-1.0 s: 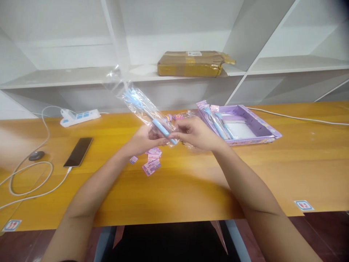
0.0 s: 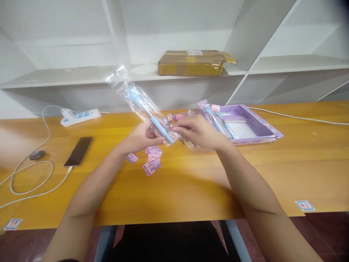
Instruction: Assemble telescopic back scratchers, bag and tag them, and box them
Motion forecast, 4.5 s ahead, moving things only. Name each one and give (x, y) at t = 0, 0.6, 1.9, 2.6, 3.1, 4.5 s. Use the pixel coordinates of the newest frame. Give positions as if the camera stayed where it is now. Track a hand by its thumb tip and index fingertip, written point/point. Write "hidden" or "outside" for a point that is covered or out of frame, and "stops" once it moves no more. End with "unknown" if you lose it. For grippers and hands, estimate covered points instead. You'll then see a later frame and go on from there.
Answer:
blue back scratcher in clear bag: (145, 111) (171, 135) (156, 158) (156, 157) (159, 158) (162, 159)
purple paper tag: hidden hidden hidden (170, 114) (157, 135) (165, 118)
left hand: (167, 141)/(165, 130) (167, 167)/(173, 161) (155, 129)/(153, 121) (155, 123)/(151, 120) (157, 123)/(157, 126) (156, 123)/(159, 120)
right hand: (172, 128)/(182, 137) (170, 123)/(168, 119) (155, 164)/(151, 160) (171, 116)/(175, 118) (166, 138)/(165, 142) (168, 120)/(170, 116)

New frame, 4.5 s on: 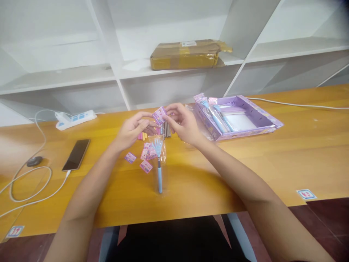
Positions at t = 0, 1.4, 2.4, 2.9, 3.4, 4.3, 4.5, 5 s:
blue back scratcher in clear bag: (159, 158) (157, 156) (154, 158) (152, 155) (153, 155) (169, 130) (213, 92) (215, 113)
purple paper tag: (159, 116) (153, 123) (155, 129) (153, 125) (154, 127) (165, 98) (235, 39) (203, 90)
left hand: (150, 121)/(154, 118) (149, 117)/(153, 116) (156, 127)/(157, 119) (156, 130)/(157, 124) (155, 130)/(153, 127) (139, 114)/(140, 111) (137, 113)/(137, 110) (142, 121)/(145, 119)
right hand: (163, 117)/(164, 113) (165, 125)/(154, 118) (162, 119)/(162, 121) (162, 127)/(161, 127) (156, 131)/(157, 119) (171, 142)/(172, 141) (200, 114)/(201, 113) unknown

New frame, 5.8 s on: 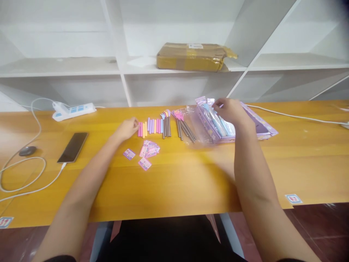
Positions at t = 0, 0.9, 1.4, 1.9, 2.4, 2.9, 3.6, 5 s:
pink handle grip: (139, 130) (134, 122) (150, 123) (150, 121) (149, 119) (149, 118) (151, 119) (138, 113)
telescopic rod with pink claw: hidden (187, 123) (187, 109) (187, 109) (188, 108) (188, 109) (189, 108) (170, 107)
left hand: (140, 127)/(138, 126) (133, 126)/(132, 129) (151, 124)/(154, 124) (150, 123)/(154, 122) (150, 120)/(153, 122) (149, 119)/(152, 122) (150, 121)/(154, 124) (136, 116)/(138, 117)
right hand: (215, 108)/(212, 108) (183, 124)/(187, 127) (182, 104)/(185, 109) (184, 102)/(182, 109) (185, 103)/(180, 111) (185, 102)/(178, 113) (188, 99)/(177, 113) (192, 104)/(186, 106)

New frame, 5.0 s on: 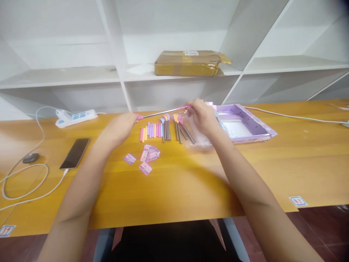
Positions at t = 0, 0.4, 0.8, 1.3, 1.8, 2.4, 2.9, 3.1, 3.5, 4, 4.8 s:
pink handle grip: (137, 119) (138, 119) (140, 121) (138, 122) (142, 124) (145, 126) (146, 126) (145, 126) (142, 130) (130, 123) (91, 113)
telescopic rod with pink claw: (169, 111) (169, 112) (169, 114) (166, 116) (166, 118) (165, 121) (165, 122) (164, 121) (161, 126) (162, 120) (183, 99)
left hand: (136, 121)/(138, 122) (137, 121)/(140, 124) (138, 123)/(141, 124) (141, 123)/(138, 124) (145, 125)/(142, 127) (147, 127)/(146, 129) (148, 127)/(147, 130) (148, 126)/(146, 130) (142, 131)/(139, 134) (126, 125)/(128, 130) (90, 113)/(86, 119)
right hand: (190, 107)/(184, 110) (186, 110)/(182, 113) (184, 110)/(181, 113) (181, 113)/(177, 116) (178, 115)/(175, 119) (173, 119)/(170, 121) (172, 120)/(170, 123) (171, 120)/(169, 123) (167, 127)/(164, 129) (178, 119)/(171, 119) (255, 94)/(246, 91)

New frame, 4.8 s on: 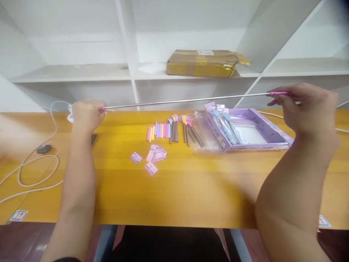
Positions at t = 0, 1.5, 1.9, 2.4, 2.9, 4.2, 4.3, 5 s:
pink handle grip: (101, 108) (120, 115) (147, 128) (156, 137) (156, 137) (114, 109) stops
telescopic rod with pink claw: (196, 100) (188, 109) (183, 122) (173, 135) (174, 135) (193, 106) (191, 105) (187, 106)
left hand: (101, 109)/(97, 114) (121, 115)/(120, 121) (144, 129)/(144, 135) (150, 139)/(153, 142) (149, 137)/(151, 141) (109, 110)/(108, 115) (109, 109)/(108, 115) (110, 112)/(110, 118)
right hand: (277, 98)/(267, 94) (240, 107)/(238, 111) (208, 117)/(204, 122) (186, 130)/(180, 134) (185, 132)/(180, 135) (261, 88)/(263, 105) (258, 90)/(261, 106) (246, 96)/(251, 107)

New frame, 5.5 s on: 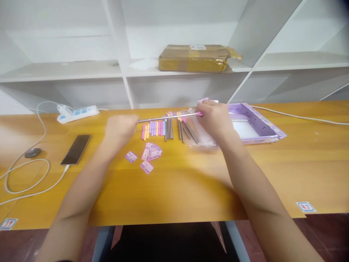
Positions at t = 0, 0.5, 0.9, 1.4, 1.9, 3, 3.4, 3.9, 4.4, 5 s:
pink handle grip: (134, 122) (145, 137) (147, 138) (147, 137) (143, 130) (89, 109) (88, 108) (102, 110) (148, 135) (147, 136)
telescopic rod with pink claw: (173, 117) (166, 134) (167, 136) (167, 135) (168, 127) (188, 102) (187, 101) (184, 103) (164, 133) (163, 134)
left hand: (129, 123)/(130, 128) (138, 135)/(142, 141) (137, 138)/(143, 143) (138, 136)/(143, 141) (137, 127)/(138, 136) (86, 100)/(83, 114) (89, 104)/(83, 114) (100, 111)/(100, 117) (138, 135)/(142, 140) (142, 137)/(144, 140)
right hand: (202, 112)/(198, 117) (179, 130)/(171, 133) (181, 131)/(173, 135) (178, 130)/(172, 134) (186, 124)/(179, 128) (273, 84)/(270, 99) (270, 83)/(270, 99) (249, 91)/(250, 101) (180, 124)/(175, 129) (174, 130)/(168, 132)

